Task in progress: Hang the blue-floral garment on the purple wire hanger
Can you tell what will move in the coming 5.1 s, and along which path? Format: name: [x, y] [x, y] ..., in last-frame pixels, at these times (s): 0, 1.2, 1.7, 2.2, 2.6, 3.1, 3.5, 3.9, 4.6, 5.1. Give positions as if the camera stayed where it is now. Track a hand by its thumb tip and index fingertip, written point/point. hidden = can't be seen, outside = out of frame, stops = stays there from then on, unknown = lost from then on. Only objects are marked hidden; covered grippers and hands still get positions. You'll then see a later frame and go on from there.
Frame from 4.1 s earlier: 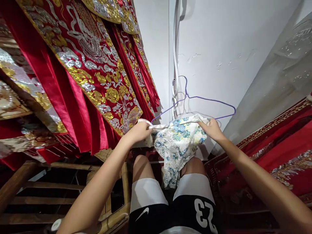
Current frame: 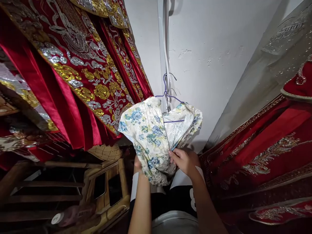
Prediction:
blue-floral garment: [156, 135] [166, 131] [166, 135] [169, 126] [174, 144] [173, 161] [174, 146] [163, 145] [167, 144] [179, 131]
purple wire hanger: [168, 103] [165, 101] [164, 101] [165, 104] [161, 104] [161, 104] [161, 104] [161, 104] [172, 105] [167, 98]
right hand: [168, 151]/[173, 160] [171, 101]/[170, 109] [168, 110]/[169, 117] [178, 140]/[179, 147] [187, 156]/[194, 165] [172, 143]/[169, 148] [179, 124]/[181, 120] [176, 118]/[173, 117] [187, 126]/[179, 117] unknown

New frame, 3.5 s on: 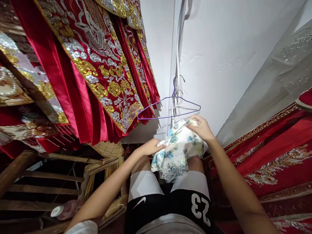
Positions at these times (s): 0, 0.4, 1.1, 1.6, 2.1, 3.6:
blue-floral garment: [177, 148] [166, 146] [171, 146] [184, 134] [175, 137] [171, 128]
purple wire hanger: [172, 105] [172, 105] [182, 108] [176, 101] [176, 101] [188, 92]
left hand: [167, 148]/[159, 152] [151, 146]/[143, 151] [153, 114]/[158, 108] [151, 107]/[149, 105] [152, 108]/[153, 109] unknown
right hand: [184, 126]/[187, 123] [180, 121]/[177, 119] [192, 129]/[184, 120] unknown

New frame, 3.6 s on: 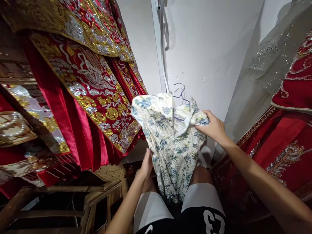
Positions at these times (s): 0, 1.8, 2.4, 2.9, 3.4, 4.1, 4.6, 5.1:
blue-floral garment: [171, 140] [169, 141] [170, 134] [171, 138] [173, 141] [170, 133] [187, 141] [184, 167]
purple wire hanger: [180, 104] [172, 117] [172, 113] [170, 112] [170, 112] [169, 117] stops
right hand: [195, 125]/[198, 113] [179, 144]/[181, 154] [176, 123]/[176, 130] [176, 133]/[178, 142] [174, 125]/[176, 134] [180, 148]/[187, 155] [197, 157]/[200, 167] [191, 156]/[183, 166]

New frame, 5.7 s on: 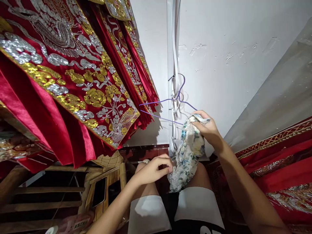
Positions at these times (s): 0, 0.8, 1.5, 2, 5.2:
blue-floral garment: [188, 153] [191, 154] [187, 145] [177, 148] [169, 142]
purple wire hanger: [173, 107] [173, 107] [194, 106] [188, 110] [181, 104]
left hand: [173, 168]/[171, 172] [184, 156]/[185, 154] [155, 134]/[154, 138] [158, 113]/[164, 113] [168, 170]/[166, 158]

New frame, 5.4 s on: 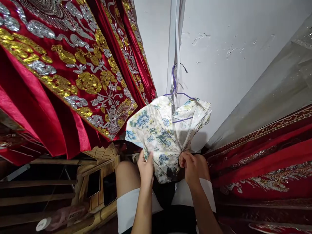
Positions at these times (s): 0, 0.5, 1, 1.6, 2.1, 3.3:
blue-floral garment: [166, 135] [170, 126] [170, 129] [180, 128] [168, 126] [174, 171]
purple wire hanger: [176, 99] [174, 98] [176, 96] [178, 94] [167, 101] [174, 101]
left hand: [152, 152]/[148, 147] [176, 161]/[175, 158] [179, 161]/[180, 164] [180, 114]/[180, 115] [124, 121]/[125, 117] [167, 159]/[170, 164]
right hand: [180, 152]/[181, 163] [171, 157]/[170, 164] [179, 125]/[178, 132] [180, 116]/[181, 124] [174, 153]/[178, 161] [173, 162]/[176, 158]

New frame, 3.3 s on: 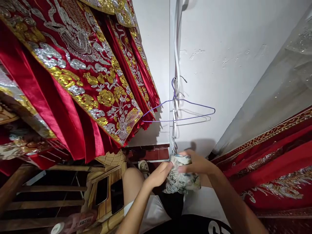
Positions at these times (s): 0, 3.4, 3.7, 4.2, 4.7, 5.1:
blue-floral garment: [180, 175] [167, 138] [164, 130] [171, 137] stops
purple wire hanger: [176, 109] [192, 104] [179, 100] [181, 105] stops
left hand: [173, 164]/[176, 170] [154, 132]/[161, 134] [163, 148]/[158, 141] [178, 166]/[173, 156] [178, 166]/[171, 156] [170, 161]/[161, 156]
right hand: [179, 166]/[181, 163] [201, 131]/[209, 110] [192, 124]/[199, 101] [182, 162]/[183, 170] [183, 167]/[185, 175] [189, 168]/[190, 177]

